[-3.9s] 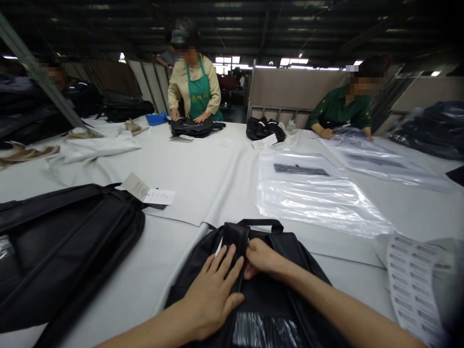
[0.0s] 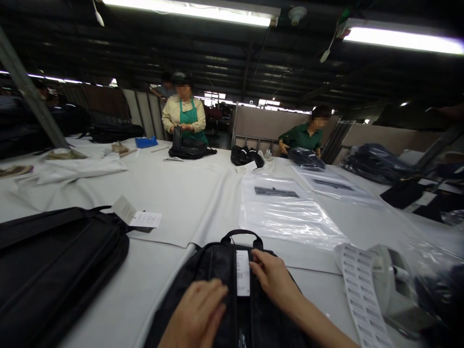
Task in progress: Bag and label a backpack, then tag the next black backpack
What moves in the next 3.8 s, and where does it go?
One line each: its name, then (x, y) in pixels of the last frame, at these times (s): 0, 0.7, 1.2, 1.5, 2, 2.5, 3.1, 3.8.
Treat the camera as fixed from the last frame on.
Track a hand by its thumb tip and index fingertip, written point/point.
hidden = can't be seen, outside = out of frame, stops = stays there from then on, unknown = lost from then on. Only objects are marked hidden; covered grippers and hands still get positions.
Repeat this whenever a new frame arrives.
white barcode hang tag: (243, 273) (233, 266) (235, 260) (235, 260) (235, 260) (235, 260) (235, 260) hidden
black backpack: (236, 304) (228, 285) (247, 271) (249, 262) (260, 239) stops
clear plastic bag: (286, 211) (286, 211) (286, 211) (286, 212) (287, 212) (287, 212) (289, 218) (270, 216)
left hand: (217, 292)/(222, 275) (228, 298)/(233, 266) (235, 269)/(238, 243) (234, 261)/(237, 235) (242, 234)/(239, 225) (257, 209)/(255, 214) (250, 207)/(252, 205) (214, 201)/(209, 201)
right hand: (255, 263)/(249, 254) (246, 245)/(240, 237) (260, 231)/(256, 228) (270, 226)/(270, 224) (268, 212)/(270, 218) (260, 211)/(259, 216) (256, 207)/(258, 203) (309, 226)/(310, 223)

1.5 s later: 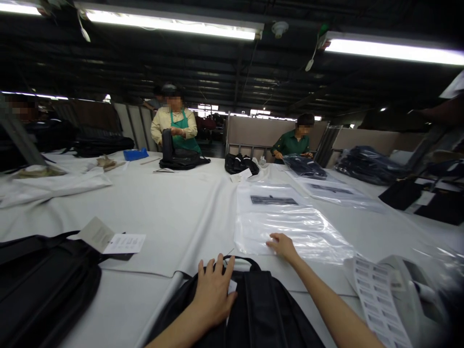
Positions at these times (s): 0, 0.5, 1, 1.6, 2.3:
black backpack: (245, 314) (257, 277) stops
clear plastic bag: (286, 222) (288, 222) (288, 223) (291, 231) (269, 229)
left hand: (231, 291)/(234, 257) (239, 256)/(235, 244) (255, 221)/(253, 228) (247, 221)/(248, 218) (205, 216)/(200, 217)
right hand: (271, 240)/(271, 237) (267, 224)/(270, 231) (258, 224)/(257, 230) (253, 221)/(256, 215) (314, 238)/(315, 235)

